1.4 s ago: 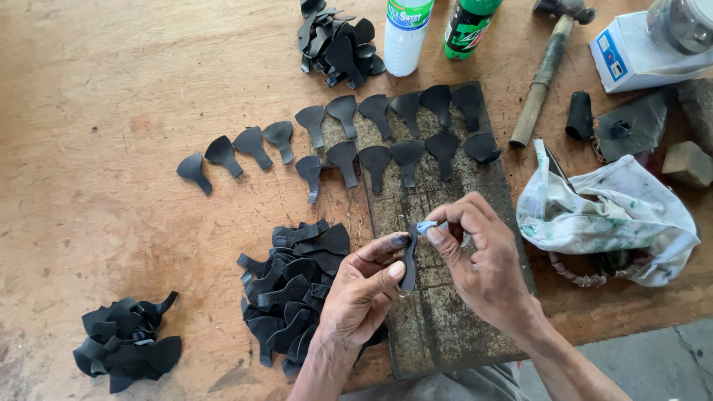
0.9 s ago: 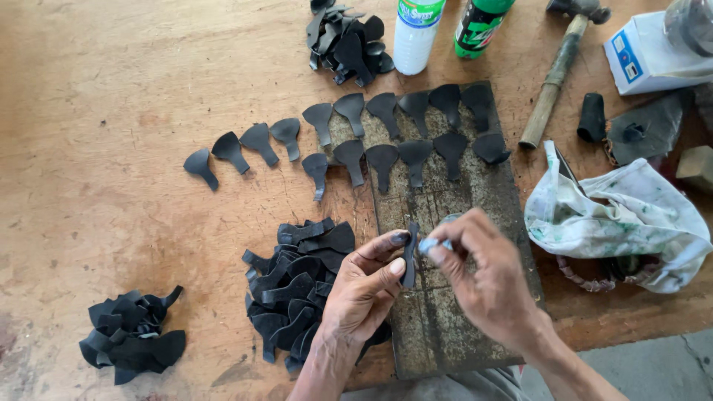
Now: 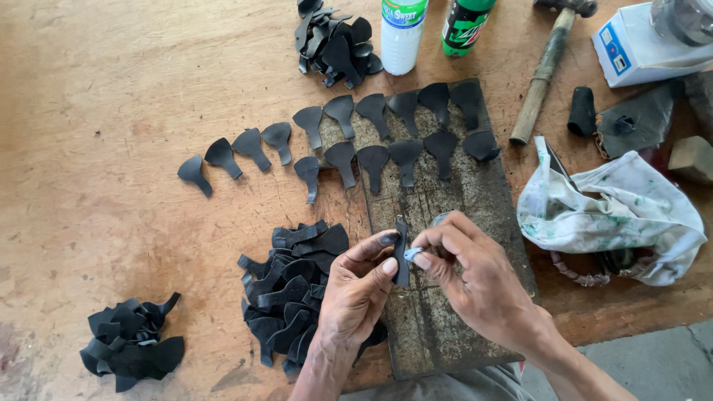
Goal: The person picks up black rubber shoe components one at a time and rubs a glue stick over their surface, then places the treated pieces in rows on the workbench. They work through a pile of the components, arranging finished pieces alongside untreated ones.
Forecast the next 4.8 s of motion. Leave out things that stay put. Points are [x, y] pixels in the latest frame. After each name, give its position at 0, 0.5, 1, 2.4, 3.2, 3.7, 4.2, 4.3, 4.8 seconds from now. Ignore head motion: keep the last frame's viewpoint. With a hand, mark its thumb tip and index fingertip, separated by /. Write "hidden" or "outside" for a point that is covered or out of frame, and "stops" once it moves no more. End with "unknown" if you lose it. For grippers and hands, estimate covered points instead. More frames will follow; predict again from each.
black rubber shoe component: [401, 254] [390, 247] [392, 248] [391, 265] [398, 256] [394, 268] [395, 263] [392, 261] [391, 259]
small light blue glue applicator: [413, 255] [411, 250] [418, 232] [453, 219] [469, 234] [415, 253] [413, 243] [408, 248] [407, 248]
left hand: [392, 263]/[393, 235] [381, 254]/[382, 230] [385, 254]/[385, 229] [385, 267]/[379, 258] [394, 257]/[388, 247] [390, 271]/[390, 253] [390, 265]/[390, 248] stops
right hand: [418, 262]/[419, 252] [416, 256]/[417, 250] [419, 243]/[422, 234] [457, 223]/[460, 217] [473, 241]/[475, 236] [418, 258]/[419, 256] [417, 251]/[420, 249] [413, 256]/[416, 253] [413, 255]/[416, 247]

